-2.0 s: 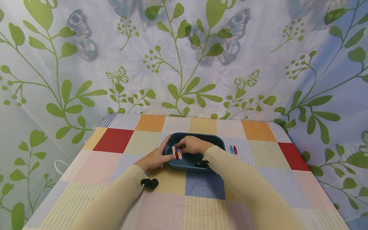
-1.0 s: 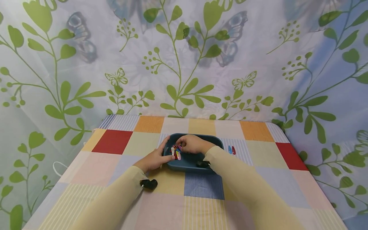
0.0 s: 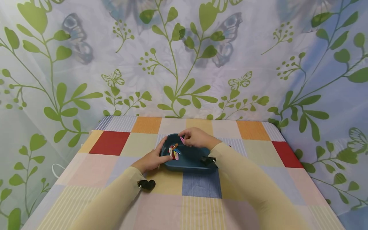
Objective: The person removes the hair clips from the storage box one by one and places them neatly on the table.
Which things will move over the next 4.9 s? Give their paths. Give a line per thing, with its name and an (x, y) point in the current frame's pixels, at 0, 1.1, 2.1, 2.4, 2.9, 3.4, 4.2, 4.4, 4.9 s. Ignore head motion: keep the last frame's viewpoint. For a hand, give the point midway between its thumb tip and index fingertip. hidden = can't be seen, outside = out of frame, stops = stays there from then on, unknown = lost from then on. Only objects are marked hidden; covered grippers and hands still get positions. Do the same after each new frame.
pink hair clip: (182, 140) (208, 130) (228, 133) (232, 135) (235, 139) (236, 142) (235, 146) stops
right hand: (183, 139) (208, 128) (230, 133) (234, 135) (237, 138) (238, 142) (237, 147) stops

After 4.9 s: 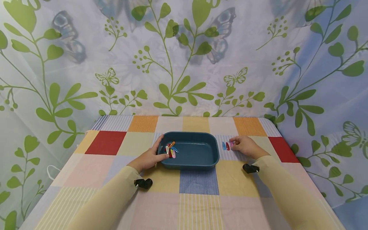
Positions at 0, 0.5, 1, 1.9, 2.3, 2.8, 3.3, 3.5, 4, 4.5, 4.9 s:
right hand: (233, 146) (233, 146) (234, 147) (234, 147) (235, 145) (222, 129) (198, 130) (192, 132) (186, 136) (182, 140) (180, 144)

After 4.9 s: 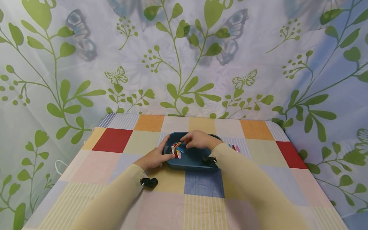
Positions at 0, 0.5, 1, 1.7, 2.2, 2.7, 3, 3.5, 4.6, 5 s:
light blue hair clip: (181, 150) (181, 150) (181, 150) (180, 149) (180, 149) (182, 147) (186, 144) (193, 139) (214, 132) (226, 130)
right hand: (186, 144) (183, 149) (182, 150) (181, 151) (181, 151) (183, 149) (186, 145) (195, 139) (216, 131) (228, 129)

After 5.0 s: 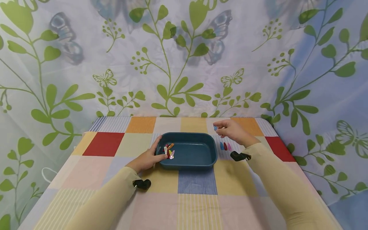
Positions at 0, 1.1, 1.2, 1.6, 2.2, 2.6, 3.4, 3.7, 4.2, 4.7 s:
light blue hair clip: (216, 128) (234, 138) (234, 140) (233, 145) stops
right hand: (218, 128) (236, 139) (236, 140) (236, 143) (235, 146) stops

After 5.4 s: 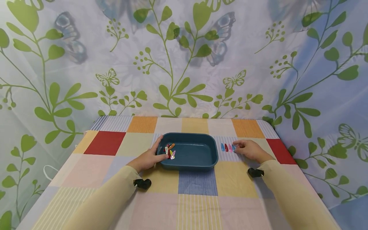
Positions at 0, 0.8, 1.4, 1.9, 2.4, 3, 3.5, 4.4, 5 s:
right hand: (237, 148) (227, 131) (218, 130) (207, 130) (197, 132) (189, 134) (182, 138) (174, 152) (173, 155)

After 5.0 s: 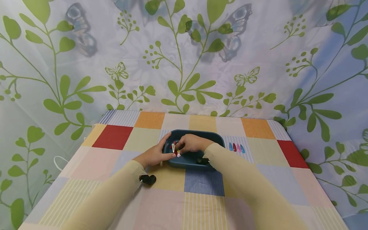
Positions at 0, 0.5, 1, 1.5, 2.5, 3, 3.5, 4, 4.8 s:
pale pinkish-white hair clip: (179, 154) (179, 154) (178, 153) (179, 152) (187, 141) (192, 138) (202, 133) (213, 131) (237, 130)
right hand: (180, 153) (181, 154) (180, 154) (181, 153) (188, 141) (194, 137) (203, 133) (215, 129) (238, 128)

